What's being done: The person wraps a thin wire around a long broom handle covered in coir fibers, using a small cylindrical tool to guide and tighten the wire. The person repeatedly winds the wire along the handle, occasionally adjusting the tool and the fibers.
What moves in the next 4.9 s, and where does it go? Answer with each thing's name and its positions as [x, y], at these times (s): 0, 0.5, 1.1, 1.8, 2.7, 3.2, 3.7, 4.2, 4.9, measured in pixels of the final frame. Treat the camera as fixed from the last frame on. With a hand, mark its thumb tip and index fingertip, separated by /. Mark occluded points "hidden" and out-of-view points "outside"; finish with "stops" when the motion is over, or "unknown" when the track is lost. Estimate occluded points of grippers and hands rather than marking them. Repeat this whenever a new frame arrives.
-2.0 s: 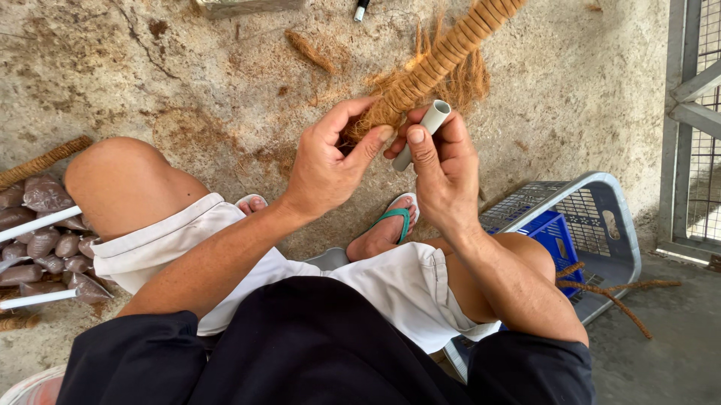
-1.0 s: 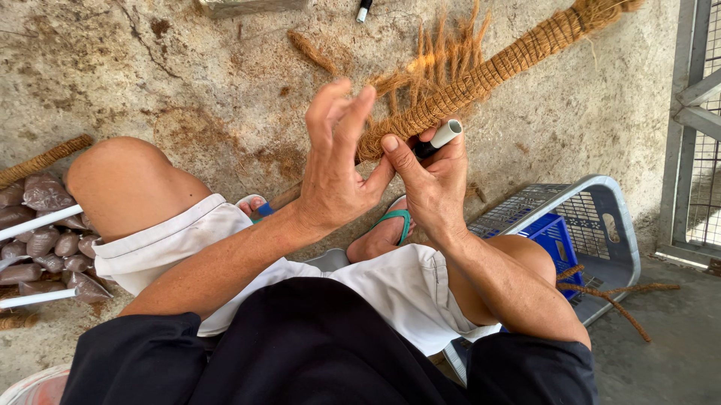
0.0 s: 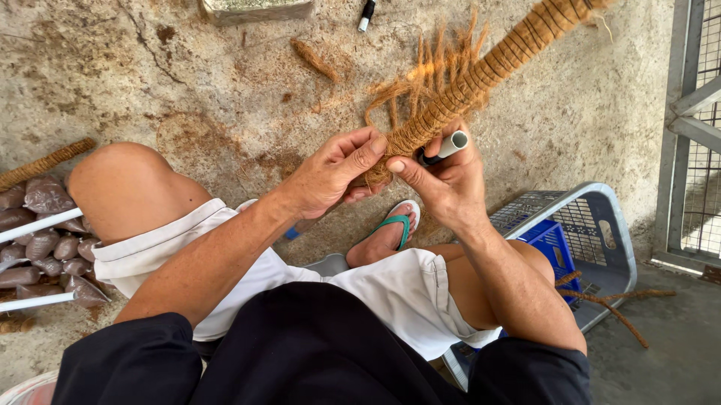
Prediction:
coir-wrapped wooden pole: [462, 96] [439, 90] [508, 179] [470, 101] [479, 116] [470, 110] [470, 109] [433, 93] [435, 91]
short gray pipe spool wound with black wire: [444, 149] [442, 140] [458, 142] [452, 143] [451, 156] [445, 164] [437, 171] [432, 134] [427, 144]
left hand: [377, 140]/[383, 166] [374, 139]/[376, 154] [410, 200]/[397, 211] [388, 153]/[380, 146] [394, 176]/[391, 121] [387, 155]/[395, 172] [385, 170]/[403, 203] [383, 151]/[397, 163] [392, 153]/[383, 136]
right hand: [397, 164]/[429, 150] [434, 139]/[436, 136] [413, 165]/[428, 148] [423, 141]/[431, 158] [410, 155]/[412, 133] [408, 175]/[405, 154] [404, 187]/[399, 160] [435, 134]/[414, 130] [394, 150]/[394, 121]

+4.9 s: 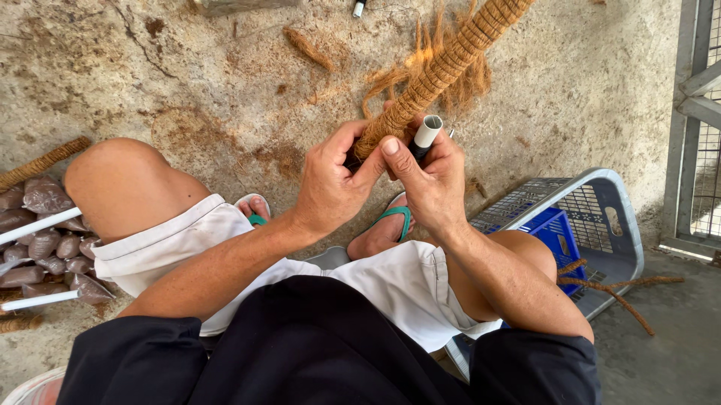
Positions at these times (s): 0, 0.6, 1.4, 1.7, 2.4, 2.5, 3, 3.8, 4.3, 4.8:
coir-wrapped wooden pole: [433, 81] [450, 89] [430, 84] [442, 93] [421, 93] [418, 89] [443, 94] [447, 102] [426, 89] [429, 91]
short gray pipe spool wound with black wire: [425, 136] [437, 153] [435, 129] [446, 129] [441, 151] [440, 147] [430, 140] [437, 161] [430, 139] [422, 140]
left hand: [388, 146]/[379, 129] [382, 148]/[393, 166] [383, 146]/[391, 138] [384, 155]/[385, 139] [379, 161]/[394, 154] [379, 159]/[392, 152] [388, 151]/[380, 123] [375, 147]/[410, 145] [372, 141]/[371, 140] [382, 146]/[384, 126]
right hand: [391, 144]/[391, 113] [399, 155]/[398, 131] [430, 131]/[408, 141] [436, 133]/[417, 139] [396, 157]/[404, 142] [401, 156]/[404, 139] [400, 146]/[401, 148] [398, 171]/[394, 148] [431, 138]/[407, 127] [424, 134]/[403, 134]

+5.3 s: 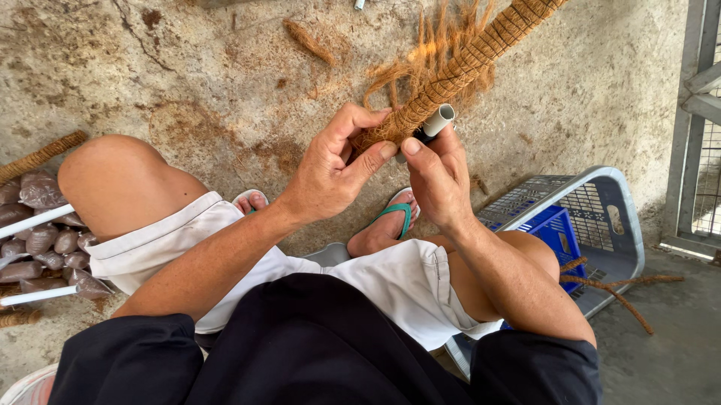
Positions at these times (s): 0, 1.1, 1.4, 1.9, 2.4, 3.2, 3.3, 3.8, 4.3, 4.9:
coir-wrapped wooden pole: [437, 90] [447, 82] [451, 88] [436, 83] [421, 79] [496, 132] [498, 134] [514, 140] [409, 75] [397, 67]
short gray pipe spool wound with black wire: [430, 127] [429, 141] [427, 146] [431, 141] [430, 129] [403, 104] [400, 104] [399, 104] [446, 133] [425, 141]
left hand: [390, 151]/[389, 128] [385, 139]/[379, 117] [385, 150]/[374, 126] [381, 136]/[389, 151] [373, 131]/[384, 135] [401, 180]/[431, 155] [402, 182]/[433, 151] [405, 186]/[427, 132] [367, 126]/[356, 51] [371, 120]/[351, 50]
right hand: [414, 146]/[408, 114] [391, 140]/[395, 148] [391, 132]/[396, 141] [398, 139]/[404, 143] [428, 124]/[407, 112] [401, 111]/[385, 105] [400, 105]/[380, 101] [400, 95]/[382, 102] [457, 116]/[437, 121] [443, 130]/[421, 121]

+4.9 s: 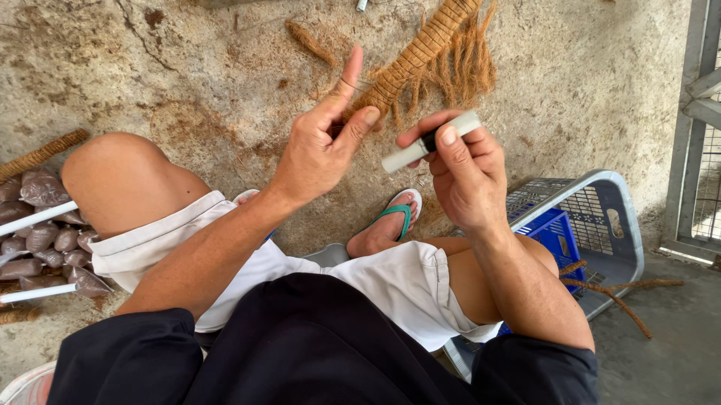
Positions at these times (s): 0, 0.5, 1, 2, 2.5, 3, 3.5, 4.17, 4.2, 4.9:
coir-wrapped wooden pole: [403, 68] [431, 71] [444, 61] [379, 58] [382, 57] [374, 57] [395, 54] [416, 41] [417, 42] [459, 42]
short gray pipe spool wound with black wire: [430, 142] [436, 111] [398, 115] [427, 155] [468, 174] [422, 149] [405, 189] [406, 201] [409, 201] [470, 135]
left hand: [376, 120]/[358, 51] [392, 135]/[382, 76] [384, 140]/[388, 86] [362, 107]/[341, 51] [351, 97]/[360, 82] [340, 94]/[365, 91] [369, 104]/[373, 77] [374, 112]/[374, 78] [373, 113]/[375, 79] [397, 122]/[404, 91]
right hand: [449, 130]/[426, 122] [448, 117]/[443, 88] [393, 123]/[422, 67] [396, 160]/[415, 158] [420, 145]/[444, 163] [388, 139]/[404, 161] [373, 165]/[396, 191] [374, 170]/[407, 195] [378, 168]/[410, 194] [439, 115]/[450, 133]

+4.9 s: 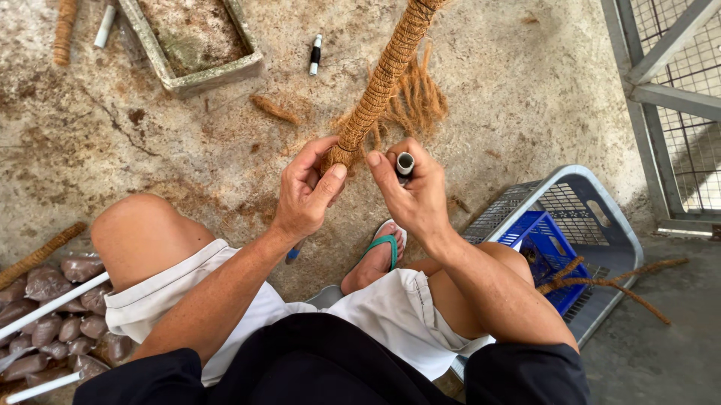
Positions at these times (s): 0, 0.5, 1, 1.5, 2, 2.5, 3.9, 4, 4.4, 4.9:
coir-wrapped wooden pole: [376, 97] [421, 89] [447, 68] [482, 29] [459, 43] [441, 42] [463, 110] [463, 107] [440, 93] [458, 103]
short gray pipe spool wound with black wire: [404, 168] [416, 146] [446, 121] [464, 103] [438, 125] [446, 152] [450, 160] [450, 162] [455, 165] [454, 172]
left hand: [340, 169]/[343, 142] [371, 160]/[373, 130] [414, 155]/[397, 107] [378, 121]/[393, 99] [393, 129]/[402, 107] [380, 126]/[395, 97] [419, 157]/[420, 135] [418, 154]/[420, 134] [400, 127]/[426, 146] [414, 148]/[423, 147]
right hand: [374, 157]/[387, 169] [382, 143]/[389, 140] [415, 114]/[415, 113] [432, 94]/[435, 103] [407, 116]/[412, 119] [420, 137]/[415, 130] [428, 147]/[427, 165] [431, 145]/[428, 166] [436, 149]/[425, 141] [422, 159]/[424, 155]

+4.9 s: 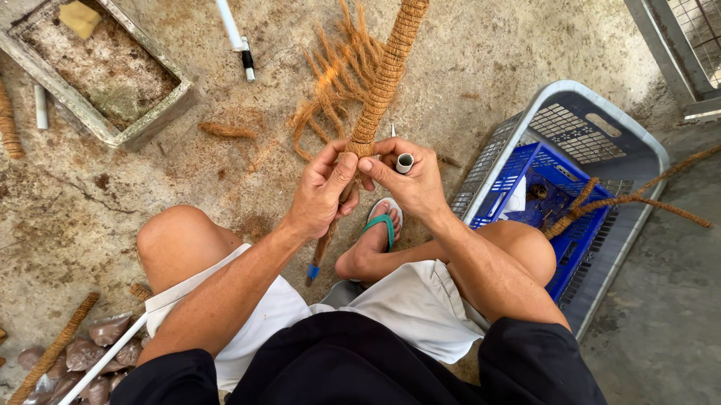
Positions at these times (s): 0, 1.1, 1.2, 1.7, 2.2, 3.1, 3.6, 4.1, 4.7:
coir-wrapped wooden pole: [381, 92] [375, 97] [375, 97] [361, 111] [332, 113] [355, 116] [354, 122] [356, 125] [345, 135]
short gray pipe spool wound with black wire: [403, 164] [405, 163] [403, 160] [381, 168] [362, 181] [369, 192] [372, 193] [374, 193] [384, 194]
left hand: [349, 158]/[362, 149] [352, 158]/[365, 165] [353, 159]/[364, 170] [337, 186]/[347, 180] [303, 189]/[322, 191] [331, 209]/[338, 193] [317, 198]/[320, 172] [322, 203]/[330, 170] [300, 201]/[318, 184]
right hand: [364, 163]/[367, 157] [372, 153]/[370, 158] [372, 151]/[369, 156] [343, 162]/[358, 183] [321, 175]/[318, 166] [330, 184]/[347, 205] [336, 187]/[341, 196] [338, 186]/[348, 199] [344, 191]/[356, 205]

